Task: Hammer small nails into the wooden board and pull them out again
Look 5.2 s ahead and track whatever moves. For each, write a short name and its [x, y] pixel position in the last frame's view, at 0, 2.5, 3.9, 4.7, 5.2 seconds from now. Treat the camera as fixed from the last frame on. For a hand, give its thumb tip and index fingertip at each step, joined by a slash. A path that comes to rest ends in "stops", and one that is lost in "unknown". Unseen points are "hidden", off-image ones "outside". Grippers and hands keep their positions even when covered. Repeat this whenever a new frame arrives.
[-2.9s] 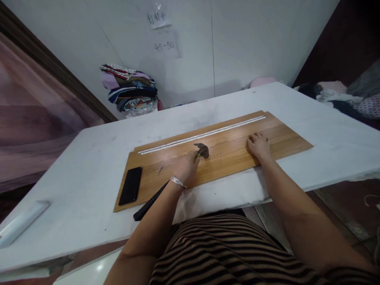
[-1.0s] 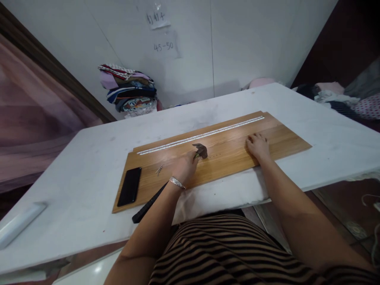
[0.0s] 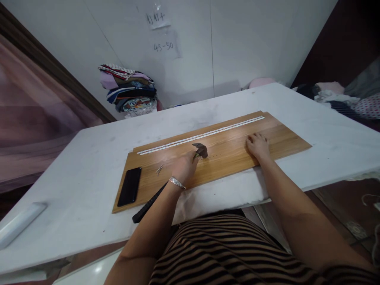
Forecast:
claw hammer with black and yellow handle: [169, 180] [168, 181] [169, 181] [201, 159] [232, 182]
left hand: [198, 158]/[198, 158] [198, 157]/[198, 157] [198, 158]/[199, 158] [200, 133]/[198, 126] [179, 154]/[183, 149]
right hand: [248, 140]/[247, 140] [248, 140]/[247, 139] [249, 140]/[247, 140] [201, 151]/[201, 140] [211, 161]/[216, 156]

